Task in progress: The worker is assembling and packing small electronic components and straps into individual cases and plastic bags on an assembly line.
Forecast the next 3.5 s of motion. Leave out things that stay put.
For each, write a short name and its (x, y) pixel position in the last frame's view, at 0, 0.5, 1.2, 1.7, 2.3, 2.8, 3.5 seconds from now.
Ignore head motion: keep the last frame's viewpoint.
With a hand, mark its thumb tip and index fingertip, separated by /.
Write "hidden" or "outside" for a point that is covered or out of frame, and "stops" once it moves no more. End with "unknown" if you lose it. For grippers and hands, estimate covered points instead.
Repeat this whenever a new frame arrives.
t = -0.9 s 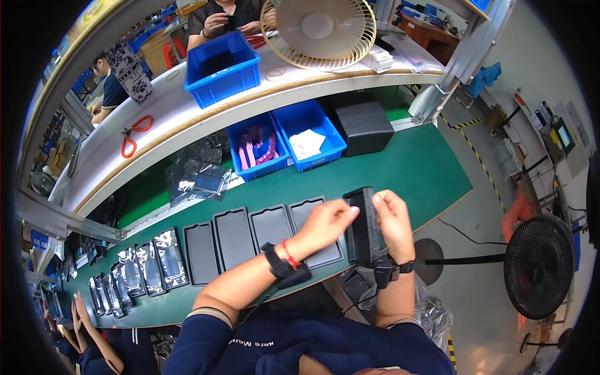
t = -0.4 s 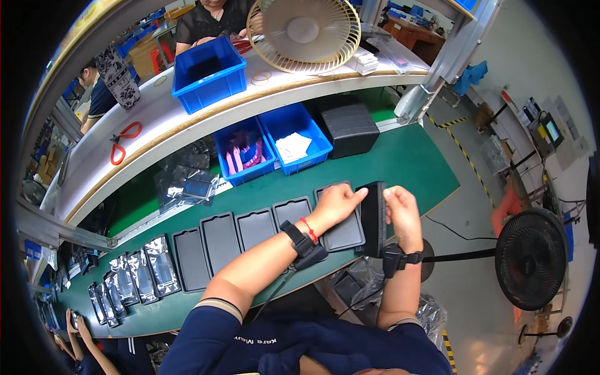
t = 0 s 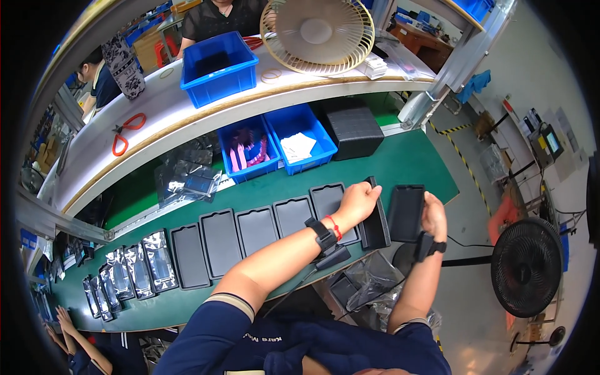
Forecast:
black plastic tray: (407, 213) (393, 201) stops
black plastic tray: hidden hidden hidden hidden (359, 154) (438, 175) (416, 185)
small stack of black trays: hidden hidden hidden (345, 129) (345, 153) (283, 173) (298, 207)
left hand: (379, 188)/(370, 199) (353, 246)/(360, 224) (356, 134)/(351, 144) (349, 132)/(346, 137) (354, 195)/(348, 181) (294, 174)/(277, 175) (307, 221)/(301, 219)
right hand: (426, 190)/(419, 193) (394, 201)/(408, 186) (360, 130)/(358, 118) (368, 129)/(367, 117) (359, 165)/(359, 168) (449, 179)/(443, 183) (310, 206)/(310, 210)

